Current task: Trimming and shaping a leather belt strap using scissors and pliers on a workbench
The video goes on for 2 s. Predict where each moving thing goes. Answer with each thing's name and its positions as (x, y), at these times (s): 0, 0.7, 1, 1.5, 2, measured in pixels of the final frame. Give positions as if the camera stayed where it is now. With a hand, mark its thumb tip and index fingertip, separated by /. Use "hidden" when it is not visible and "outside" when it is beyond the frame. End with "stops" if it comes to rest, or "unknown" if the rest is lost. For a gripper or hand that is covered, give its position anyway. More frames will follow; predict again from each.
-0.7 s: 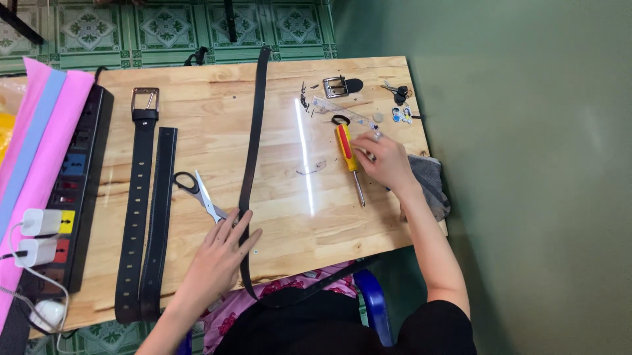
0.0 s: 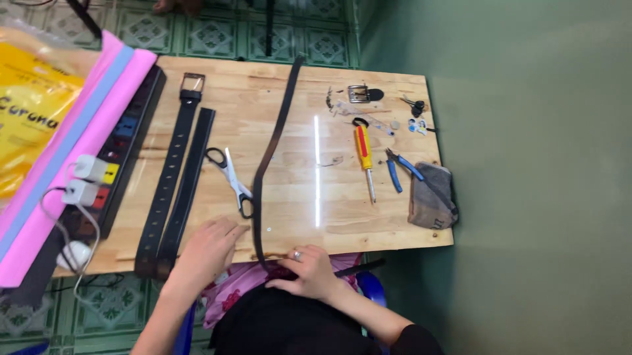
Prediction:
black leather strap without buckle: (261, 173) (318, 162) (312, 161) stops
black-handled scissors: (231, 178) (231, 178) (231, 178) (257, 182) (262, 186)
left hand: (233, 241)/(246, 231) (262, 262)/(272, 252) (270, 253)/(283, 246) (284, 244)/(283, 219) (274, 219)/(254, 188)
right hand: (266, 284)/(280, 266) (329, 212)/(344, 186) (317, 209)/(325, 185) (319, 211)/(325, 193) (318, 211)/(323, 193)

